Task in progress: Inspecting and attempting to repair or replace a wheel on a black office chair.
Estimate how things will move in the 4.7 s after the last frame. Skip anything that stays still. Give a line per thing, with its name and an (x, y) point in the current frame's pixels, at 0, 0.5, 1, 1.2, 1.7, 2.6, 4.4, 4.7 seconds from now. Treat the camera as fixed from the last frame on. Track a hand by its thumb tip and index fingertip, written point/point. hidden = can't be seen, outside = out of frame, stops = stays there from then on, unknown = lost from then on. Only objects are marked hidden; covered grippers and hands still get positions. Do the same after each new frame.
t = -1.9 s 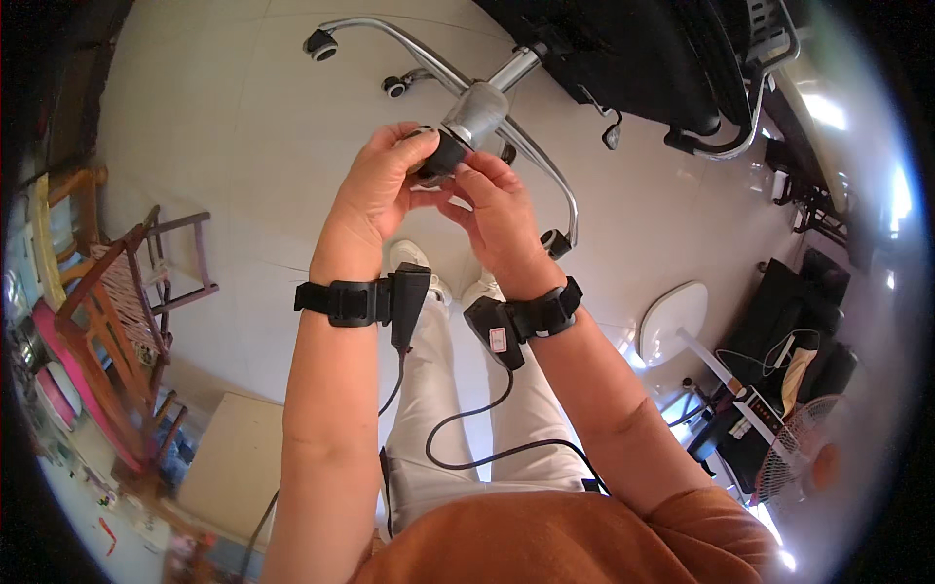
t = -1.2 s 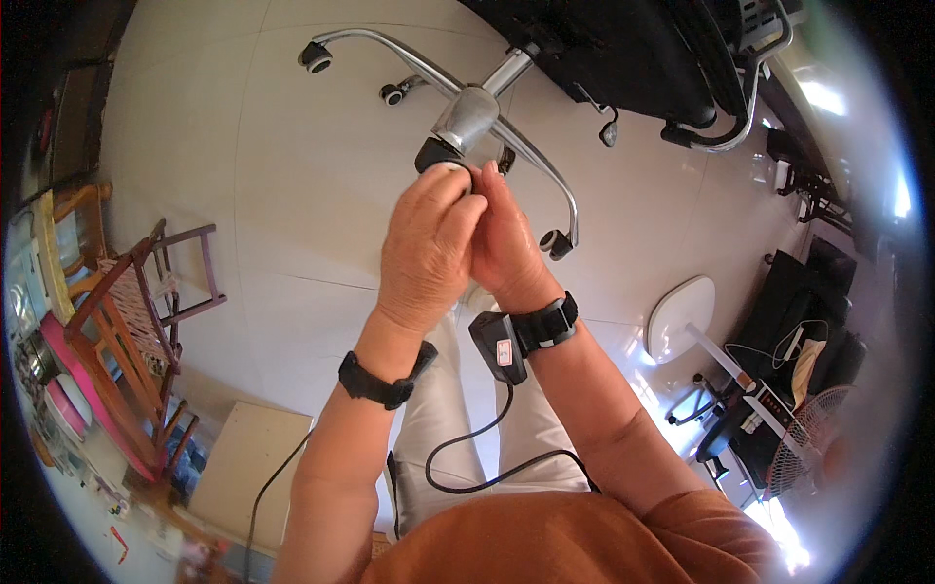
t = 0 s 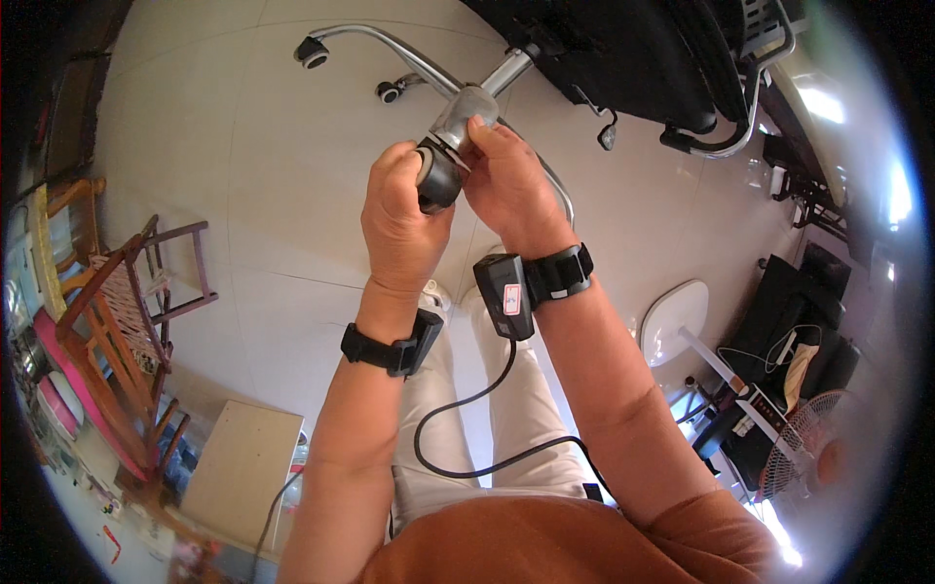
black and white caster wheel: (437, 175) (430, 175) (423, 164) (409, 164) (439, 171) (405, 158) (433, 172) (414, 163)
left hand: (450, 187)/(420, 152) (428, 187)/(394, 157) (424, 185)/(422, 155) (401, 151)/(382, 133) (441, 218)/(442, 199) (399, 186)/(381, 142) (434, 179)/(416, 138) (432, 185)/(414, 140)
right hand: (473, 116)/(462, 124) (458, 169)/(437, 160) (431, 152)/(410, 152) (435, 156)/(407, 145) (439, 160)/(432, 152) (428, 153)/(424, 148) (471, 149)/(434, 150) (440, 164)/(443, 162)

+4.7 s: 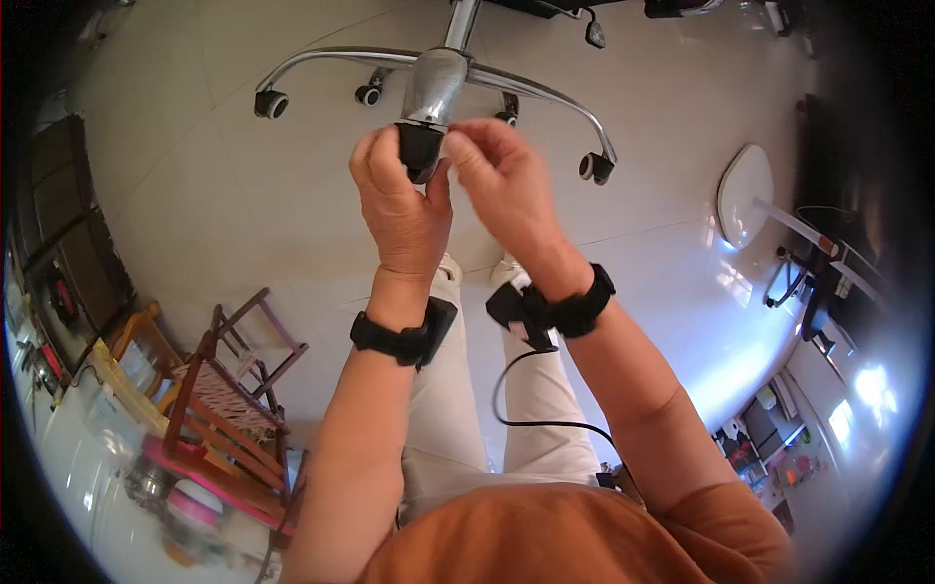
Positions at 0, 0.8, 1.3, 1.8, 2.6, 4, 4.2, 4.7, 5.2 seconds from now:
black and white caster wheel: (419, 150) (449, 155) (428, 149) (435, 156) (419, 157) (407, 147) (407, 147) (423, 146) (410, 153)
left hand: (449, 162)/(407, 129) (438, 188)/(416, 132) (398, 122)/(411, 122) (449, 172)/(427, 148) (438, 164)/(399, 129) (373, 227)/(393, 235) (334, 169)/(356, 170) (421, 137)/(420, 109) (425, 154)/(403, 120)
right hand: (443, 140)/(448, 136) (488, 153)/(478, 144) (462, 152)/(452, 146) (463, 161)/(440, 134) (456, 129)/(438, 146) (551, 162)/(534, 161) (540, 159)/(523, 157) (445, 165)/(443, 146) (443, 139)/(425, 142)

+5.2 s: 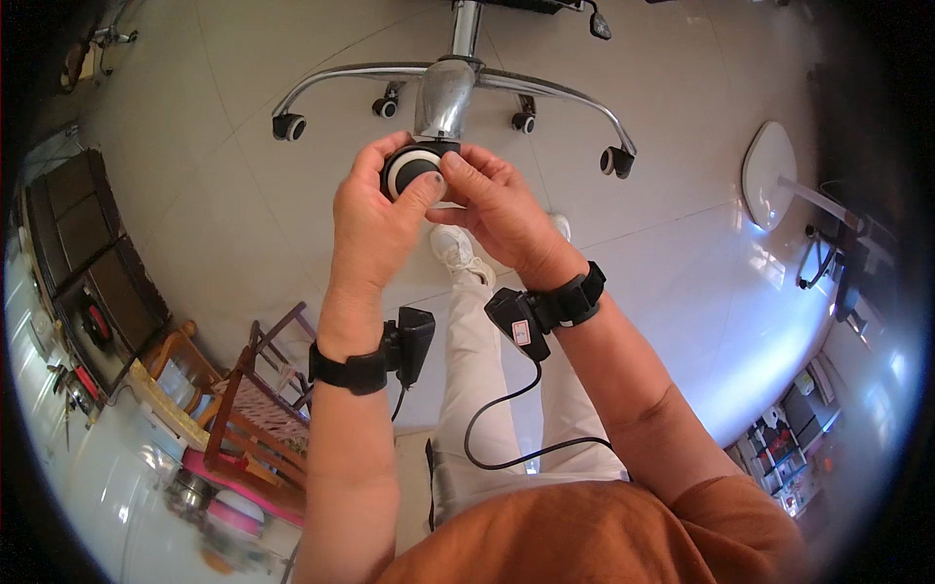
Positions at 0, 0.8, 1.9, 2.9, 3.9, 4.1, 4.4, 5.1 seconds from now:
black and white caster wheel: (416, 172) (427, 174) (435, 169) (447, 177) (440, 175) (456, 170) (441, 168) (434, 174)
left hand: (431, 170)/(407, 139) (441, 208)/(390, 139) (471, 185)/(413, 146) (478, 195)/(422, 149) (471, 188)/(417, 147) (501, 183)/(431, 140) (463, 205)/(423, 154) (473, 183)/(419, 145)
right hand: (448, 154)/(432, 157) (458, 140)/(432, 145) (468, 144)/(442, 144) (476, 140)/(444, 146) (484, 145)/(447, 151) (494, 150)/(473, 143) (460, 154)/(448, 152) (473, 152)/(459, 145)

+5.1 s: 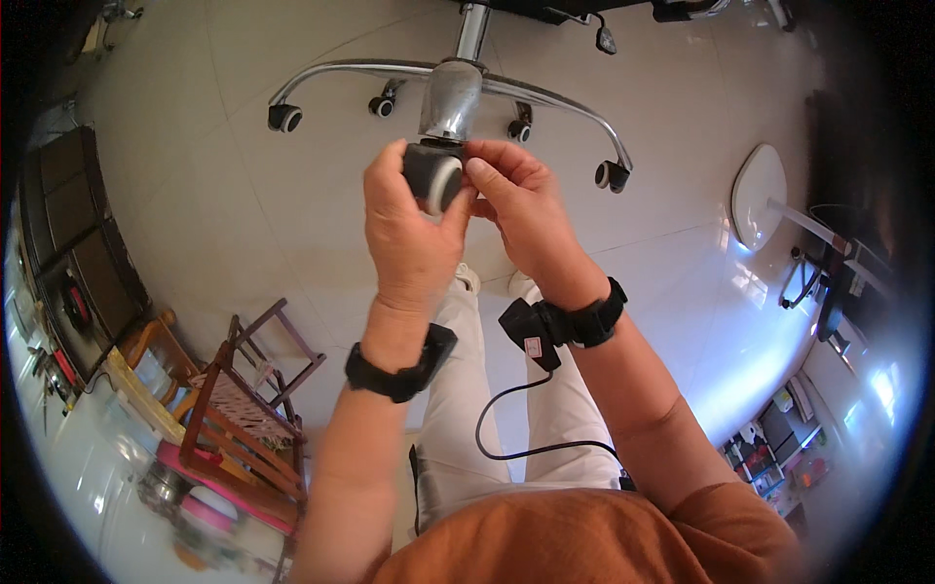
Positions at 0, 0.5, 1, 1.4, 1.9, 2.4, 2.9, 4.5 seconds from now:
black and white caster wheel: (434, 175) (431, 164) (449, 167) (439, 172) (442, 162) (467, 172) (444, 167) (457, 169)
left hand: (472, 188)/(419, 143) (419, 177)/(394, 148) (476, 226)/(484, 207) (434, 166)/(413, 141) (462, 161)/(421, 133) (420, 144)/(470, 134) (382, 143)/(454, 128) (410, 124)/(371, 116)
right hand: (475, 155)/(459, 147) (456, 157)/(447, 150) (451, 161)/(447, 152) (455, 157)/(436, 147) (479, 106)/(485, 91) (474, 74)/(443, 66) (461, 67)/(429, 62) (427, 96)/(407, 63)

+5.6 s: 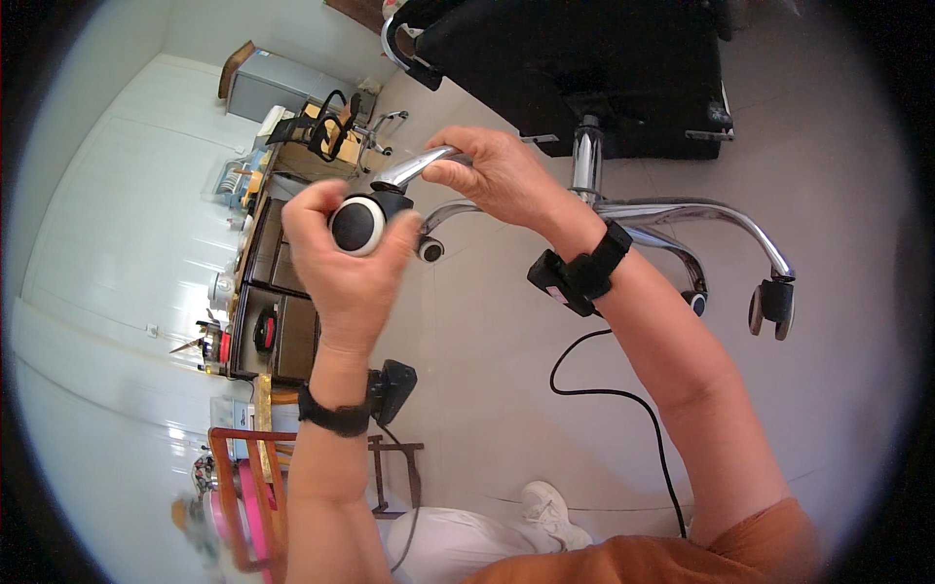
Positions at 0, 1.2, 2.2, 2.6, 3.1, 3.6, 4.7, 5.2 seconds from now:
black and white caster wheel: (367, 222) (375, 197) (405, 219) stops
left hand: (399, 218)/(343, 184) (389, 200)/(389, 169) (754, 290)/(749, 258) (763, 327)/(749, 278) (778, 346)/(773, 285) (755, 405)/(765, 360) (770, 334)/(738, 283) (764, 380)/(780, 352)
right hand: (418, 178)/(436, 160) (413, 160)/(436, 147) (759, 343)/(783, 298) (764, 340)/(776, 310) (749, 330)/(737, 296) (795, 327)/(774, 288) (774, 290)/(752, 288) (768, 320)/(754, 289)

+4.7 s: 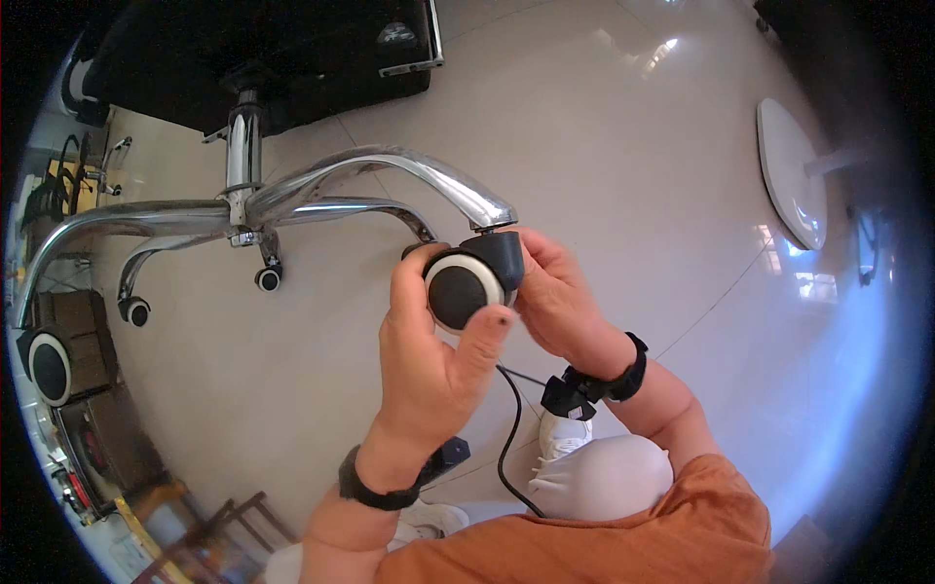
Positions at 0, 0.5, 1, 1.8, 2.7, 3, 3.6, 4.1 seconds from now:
black and white caster wheel: (470, 283) (474, 270) (461, 279) (473, 279) (516, 264) (515, 265) (473, 276) (464, 280)
left hand: (507, 317)/(445, 251) (527, 364)/(535, 332) (512, 315)/(431, 239) (510, 332)/(423, 237) (536, 328)/(475, 232) (491, 342)/(496, 282) (515, 296)/(467, 241) (534, 395)/(548, 359)
right hand: (508, 239)/(473, 245) (501, 293)/(474, 248) (507, 295)/(480, 304) (511, 281)/(451, 272) (566, 387)/(537, 373) (535, 277)/(524, 227) (538, 249)/(507, 254) (538, 247)/(513, 221)

